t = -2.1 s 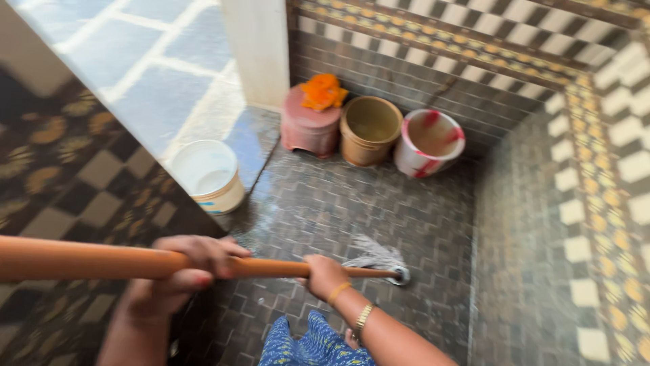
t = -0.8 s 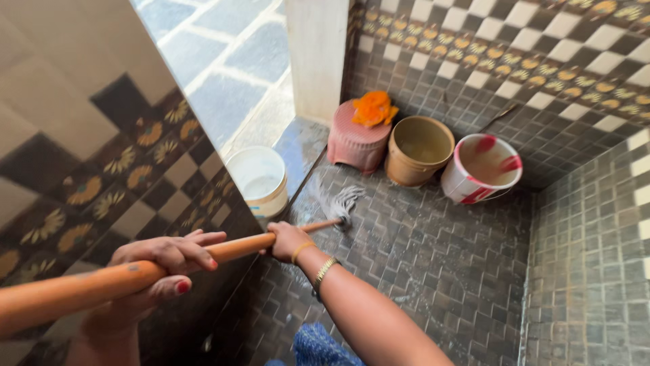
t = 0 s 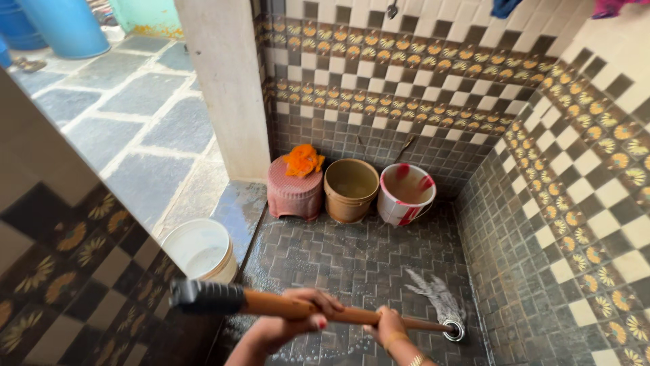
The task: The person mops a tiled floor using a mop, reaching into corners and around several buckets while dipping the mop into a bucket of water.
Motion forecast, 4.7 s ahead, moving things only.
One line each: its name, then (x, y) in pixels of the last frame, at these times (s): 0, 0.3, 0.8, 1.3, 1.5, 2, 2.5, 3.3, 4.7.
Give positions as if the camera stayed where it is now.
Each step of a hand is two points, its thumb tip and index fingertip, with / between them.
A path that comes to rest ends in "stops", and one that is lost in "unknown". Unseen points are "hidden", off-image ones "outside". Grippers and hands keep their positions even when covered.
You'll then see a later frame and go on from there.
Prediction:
string mop with orange handle: (350, 315) (310, 301) (236, 297) (342, 236) (408, 221) (431, 192) (439, 201) (419, 270) (424, 314)
left hand: (326, 324)/(328, 317) (280, 331)/(277, 323) (211, 355)/(196, 356) (317, 227)/(309, 229) (402, 227)/(394, 220) (442, 160)/(437, 159) (440, 214)/(447, 198) (406, 201)/(403, 203) (420, 231)/(424, 235)
right hand: (366, 328)/(377, 316) (326, 295)/(333, 287) (236, 308)/(234, 287) (338, 256)/(338, 250) (405, 234)/(405, 230) (426, 218)/(426, 220) (435, 221)/(438, 206) (430, 324)/(429, 319) (415, 349)/(422, 352)

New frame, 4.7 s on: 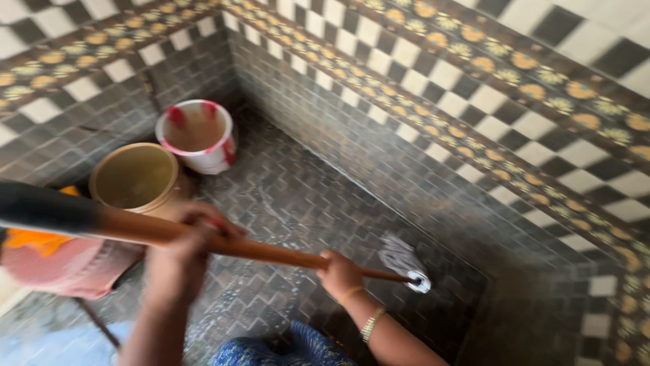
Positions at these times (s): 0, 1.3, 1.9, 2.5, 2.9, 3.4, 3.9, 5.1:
string mop with orange handle: (297, 258) (257, 244) (374, 278) (236, 308) (125, 318) (249, 323) (334, 322) (110, 293)
left hand: (212, 224)/(220, 224) (150, 303)/(149, 296) (344, 273)/(346, 264) (73, 352)/(88, 347) outside outside (297, 323)/(293, 327) outside
right hand: (317, 269)/(322, 263) (260, 242)/(269, 235) (386, 283)/(394, 282) (277, 297)/(282, 296) (168, 283)/(177, 277) (276, 302)/(282, 297) (353, 327)/(359, 323) (166, 278)/(173, 272)

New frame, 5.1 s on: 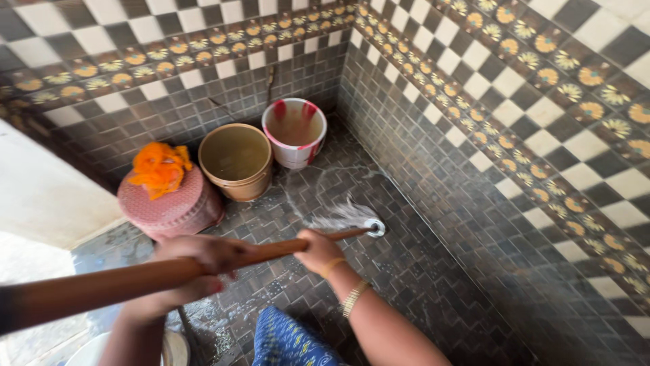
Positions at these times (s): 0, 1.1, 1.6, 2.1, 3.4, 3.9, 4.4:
string mop with orange handle: (279, 249) (313, 162) (299, 165) (335, 136) (209, 281) (273, 295) (383, 282)
left hand: (216, 288)/(209, 281) (298, 161)/(292, 168) (287, 159)/(283, 169) (352, 146)/(341, 135) outside outside (382, 334)/(378, 340)
right hand: (295, 251)/(299, 247) (317, 171)/(317, 167) (298, 185)/(298, 179) (334, 149)/(333, 137) (247, 264)/(241, 254) (275, 291)/(272, 279) (383, 269)/(381, 261)

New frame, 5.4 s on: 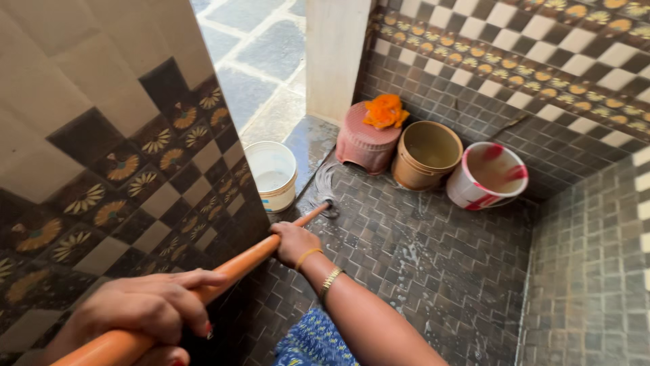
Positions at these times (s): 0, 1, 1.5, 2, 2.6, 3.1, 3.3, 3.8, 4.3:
string mop with orange handle: (256, 254) (326, 293) (241, 294) (399, 329) (406, 352) outside outside outside (321, 341)
left hand: (192, 344)/(159, 342) (261, 344)/(246, 342) outside outside outside outside outside outside outside
right hand: (275, 247)/(273, 237) (360, 279)/(358, 271) (262, 274)/(260, 263) (403, 302)/(397, 300) (388, 300)/(384, 284) outside/(280, 342) (309, 360)/(312, 346) outside/(436, 360) (341, 315)/(342, 307)

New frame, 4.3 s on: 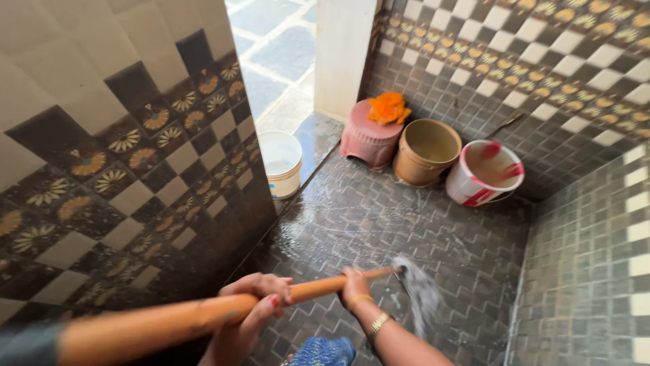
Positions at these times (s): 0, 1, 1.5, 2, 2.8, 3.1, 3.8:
string mop with orange handle: (320, 288) (356, 281) (350, 254) (316, 207) (436, 231) (398, 208) (300, 137)
left hand: (276, 299)/(273, 308) (321, 289)/(322, 285) (320, 240)/(324, 238) (295, 228)/(289, 237) (422, 220)/(416, 221) (376, 183)/(372, 186) (267, 120)/(272, 116)
right hand: (339, 282)/(341, 275) (374, 293)/(381, 278) (373, 266)/(371, 263) (313, 206)/(309, 203) (435, 254)/(442, 245) (405, 236)/(412, 228) (305, 156)/(310, 152)

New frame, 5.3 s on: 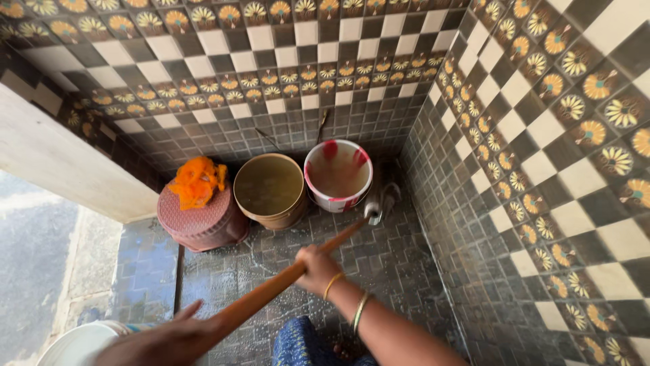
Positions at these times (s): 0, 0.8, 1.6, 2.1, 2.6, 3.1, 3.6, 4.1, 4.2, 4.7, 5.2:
string mop with orange handle: (279, 283) (328, 260) (277, 363) outside outside outside outside outside outside outside outside
left hand: (206, 361)/(191, 363) (273, 344)/(274, 339) outside outside outside outside outside outside outside outside outside
right hand: (294, 274)/(299, 263) (342, 249)/(344, 238) (325, 364)/(331, 360) (202, 347)/(202, 332) outside outside outside outside outside outside outside

